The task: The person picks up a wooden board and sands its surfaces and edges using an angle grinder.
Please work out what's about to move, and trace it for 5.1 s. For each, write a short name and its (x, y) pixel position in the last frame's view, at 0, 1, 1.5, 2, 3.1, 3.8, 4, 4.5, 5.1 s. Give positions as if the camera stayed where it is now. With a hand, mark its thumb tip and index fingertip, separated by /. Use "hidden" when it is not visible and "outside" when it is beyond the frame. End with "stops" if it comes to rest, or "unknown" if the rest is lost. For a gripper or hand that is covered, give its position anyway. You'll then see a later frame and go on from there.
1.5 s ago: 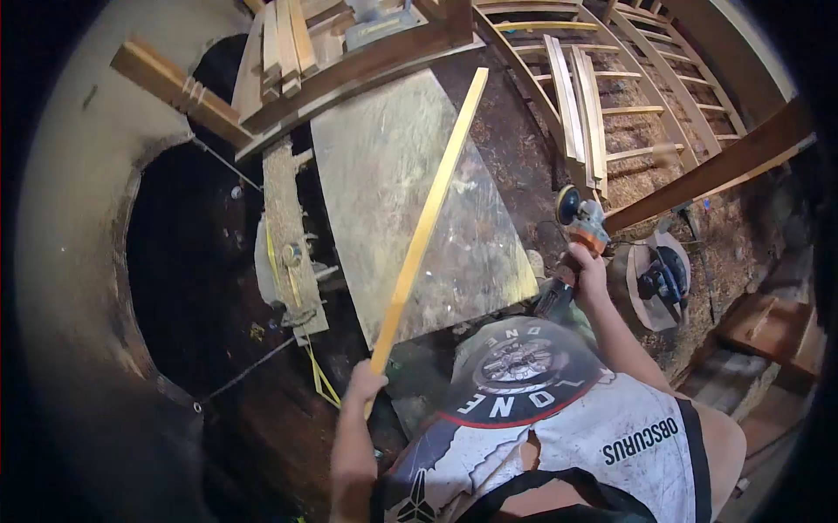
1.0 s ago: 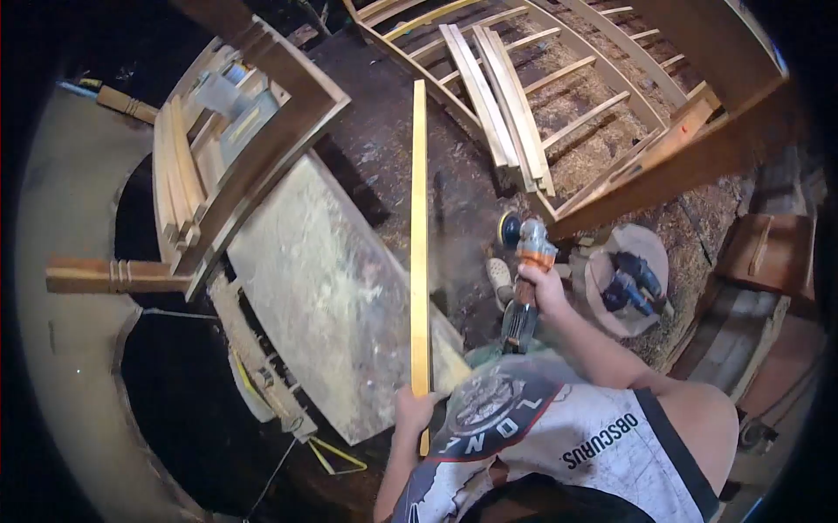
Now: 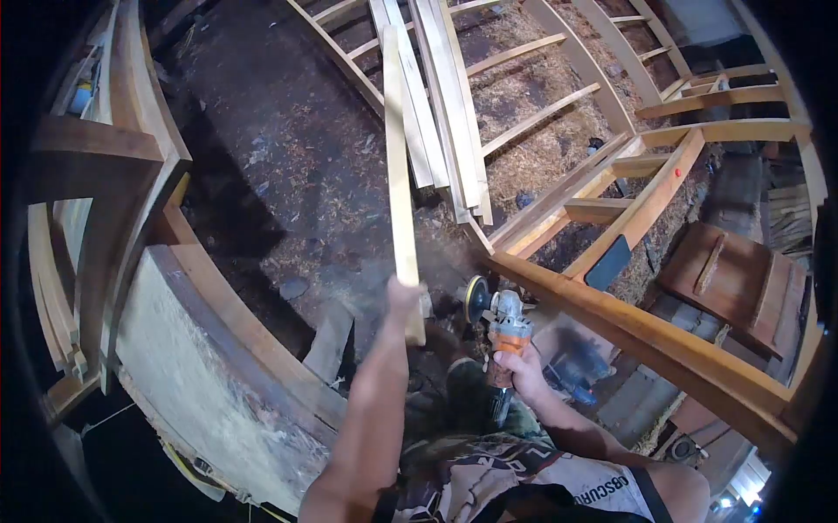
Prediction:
angle grinder with orange band: (508, 343) (469, 305) (406, 330) (475, 369) outside outside outside hidden hidden
left hand: (428, 284)/(407, 280) (100, 410)/(105, 407) (60, 380)/(61, 387) (207, 509)/(194, 508) outside outside outside unknown
right hand: (499, 355)/(493, 334) (456, 311)/(460, 296) (386, 344)/(393, 319) (471, 387)/(468, 357) outside outside outside outside outside

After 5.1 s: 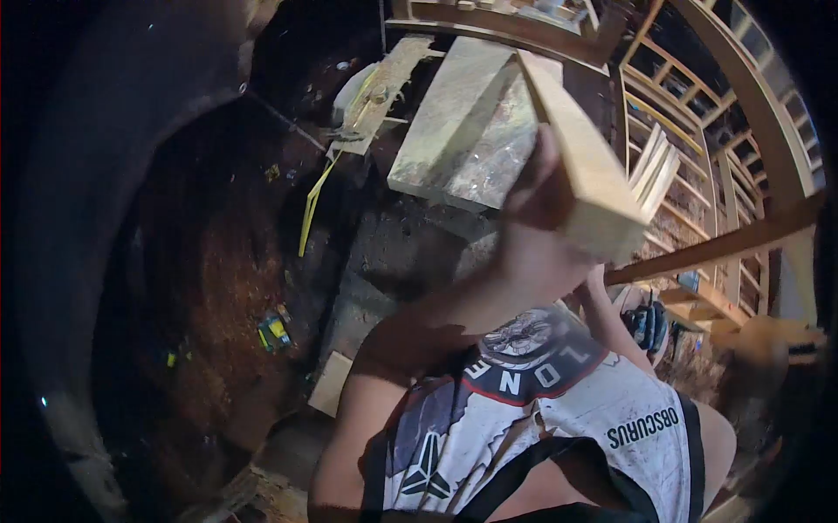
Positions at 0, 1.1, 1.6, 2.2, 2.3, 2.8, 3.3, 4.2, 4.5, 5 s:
long tan wooden board: (574, 137) (448, 206) (464, 181) (477, 221) (470, 217) (460, 227) (456, 224) (446, 220) (437, 220) (436, 223)
angle grinder with orange band: hidden (583, 224) (605, 203) (560, 226) (542, 229) (543, 196) (620, 166) (611, 150) (604, 154) (618, 154)
left hand: (519, 129)/(594, 138) (396, 320)/(382, 317) (414, 294)/(394, 292) (356, 346)/(350, 335) (341, 336)/(336, 321) (323, 332)/(314, 311) (334, 315)/(330, 294) (348, 297)/(338, 283) stops
right hand: (577, 235)/(578, 233) (569, 229)/(567, 233) (595, 204)/(592, 208) (552, 246)/(559, 226) (537, 247)/(543, 228) (539, 216)/(547, 201) (604, 169)/(606, 172) (599, 155)/(601, 151) (592, 162)/(595, 157) (607, 158)/(611, 158)

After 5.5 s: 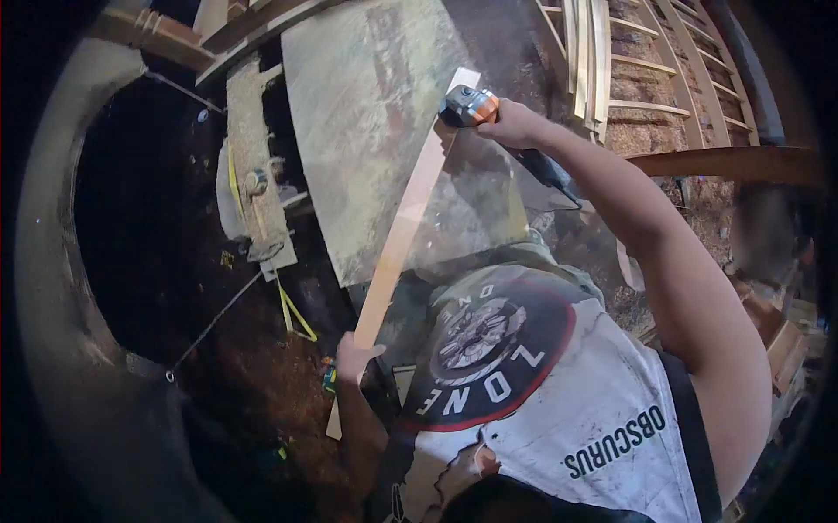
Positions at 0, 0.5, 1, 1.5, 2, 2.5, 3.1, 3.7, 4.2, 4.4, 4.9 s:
long tan wooden board: (402, 233) (412, 243) (413, 258) (407, 238) (408, 223) (428, 214) (426, 232) (426, 220) (429, 225) (429, 216) (422, 208)
angle grinder with orange band: (488, 112) (458, 196) (424, 218) (490, 85) (466, 116) (461, 178) (439, 197) (445, 185) (459, 189) (462, 156) (447, 157)
left hand: (377, 349)/(360, 342) (386, 390)/(370, 377) (384, 391)/(369, 384) (366, 385)/(350, 374) (377, 352)/(364, 344) (350, 354)/(367, 371) (360, 360)/(366, 371) (358, 362)/(364, 372) (365, 364)/(371, 374) (364, 356)/(372, 370) (400, 358)/(379, 353)
right hand: (480, 131)/(489, 123) (458, 217)/(463, 199) (435, 235)/(436, 213) (477, 104)/(483, 95) (459, 131)/(467, 119) (465, 202)/(467, 191) (443, 219)/(438, 203) (445, 208)/(448, 191) (460, 213)/(460, 195) (458, 185)/(462, 175) (453, 181)/(450, 164)

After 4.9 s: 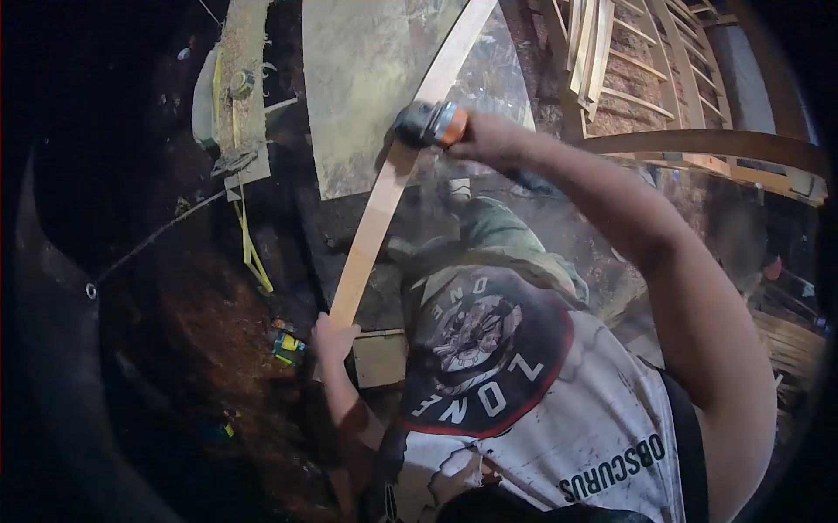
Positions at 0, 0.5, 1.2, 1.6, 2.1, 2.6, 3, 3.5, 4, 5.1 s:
long tan wooden board: (397, 167) (381, 164) (392, 142) (396, 157) (419, 127) (417, 132) (414, 146) (416, 145) (423, 119) (426, 133)
angle grinder with orange band: (452, 127) (475, 61) (511, 13) (482, 72) (440, 158) (427, 168) (472, 88) (493, 60) (436, 168) (495, 96)
left hand: (359, 328)/(335, 321) (333, 345)/(318, 332) (334, 328)/(318, 317) (358, 283)/(339, 283) (330, 287)/(338, 279) (333, 289)/(342, 278) (329, 309)/(336, 303) (347, 276)/(354, 274) (330, 245)/(360, 231) (336, 253)/(360, 246)
right hand: (454, 156)/(451, 135) (472, 85)/(475, 70) (500, 31)/(508, 25) (470, 94)/(478, 85) (437, 188)/(441, 168) (428, 200)/(426, 181) (464, 115)/(464, 102) (482, 80)/(489, 77) (434, 192)/(436, 175) (483, 116)/(487, 107)

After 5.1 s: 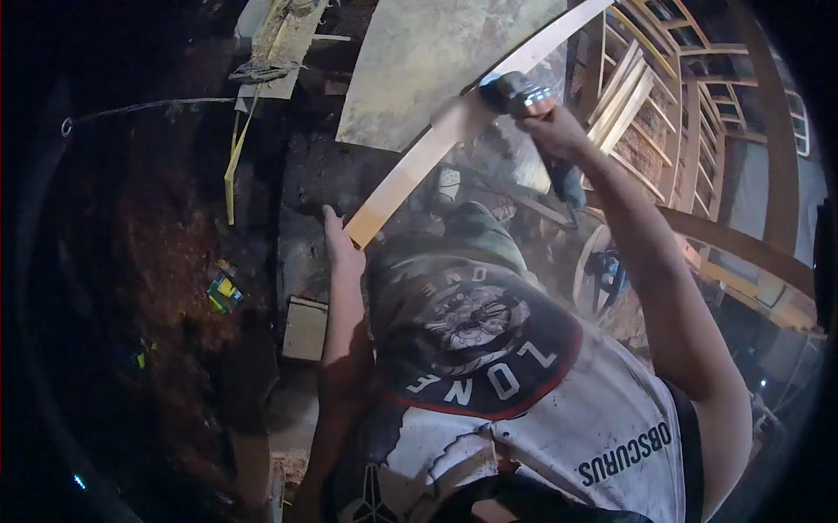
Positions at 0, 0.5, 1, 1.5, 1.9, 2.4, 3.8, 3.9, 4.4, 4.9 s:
long tan wooden board: (458, 120) (455, 115) (461, 114) (454, 115) (446, 121) (462, 107) (439, 131) (441, 128) (457, 116) (473, 97)
angle grinder with orange band: (538, 111) (454, 179) (448, 189) (436, 191) (413, 205) (463, 146) (593, 53) (599, 46) (635, 93) (582, 134)
left hand: (326, 205)/(349, 208) (306, 198)/(355, 198) (308, 198)/(356, 191) (304, 195)/(357, 188) (303, 201)/(354, 182) (302, 205)/(354, 196) (270, 292)/(269, 303) (273, 291)/(268, 301) (289, 263)/(274, 266) (363, 161)/(370, 182)
right hand: (522, 123)/(525, 118) (446, 205)/(453, 180) (446, 216)/(453, 192) (432, 215)/(437, 192) (407, 230)/(415, 197) (451, 172)/(458, 159) (582, 60)/(584, 62) (589, 50)/(591, 54) (635, 87)/(626, 84) (574, 138)/(572, 138)

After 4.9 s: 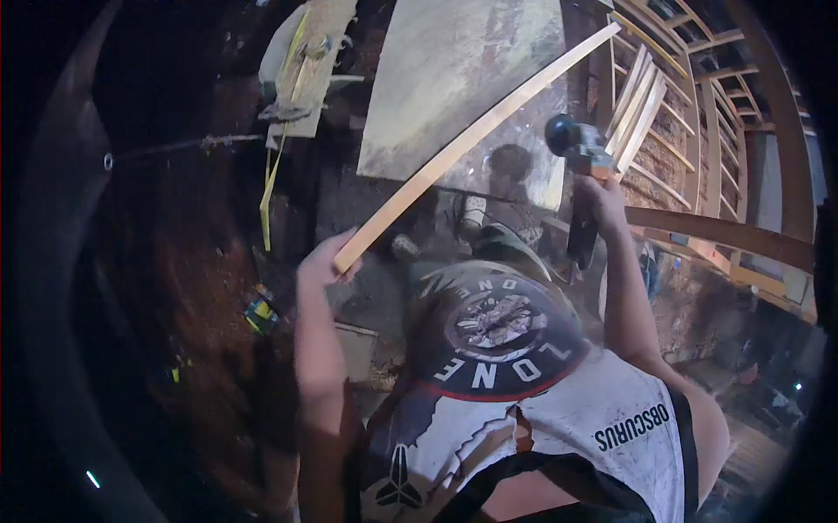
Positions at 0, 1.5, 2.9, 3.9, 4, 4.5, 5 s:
long tan wooden board: (465, 141) (482, 142) (471, 162) (482, 167) (484, 163) (498, 151) (484, 169)
angle grinder with orange band: (592, 169) (471, 206) (463, 240) (560, 127) (567, 120) (529, 179) (584, 106)
left hand: (352, 228)/(363, 250) (411, 206)/(426, 208) (407, 210)/(429, 209) (398, 252)/(414, 265) (413, 239)/(422, 253) (416, 271)/(405, 262) (395, 294)/(385, 288)
right hand: (582, 175)/(582, 174) (473, 226)/(473, 203) (459, 261)/(462, 230) (546, 145)/(547, 138) (551, 136)/(553, 132) (528, 199)/(530, 181) (571, 118)/(574, 115)

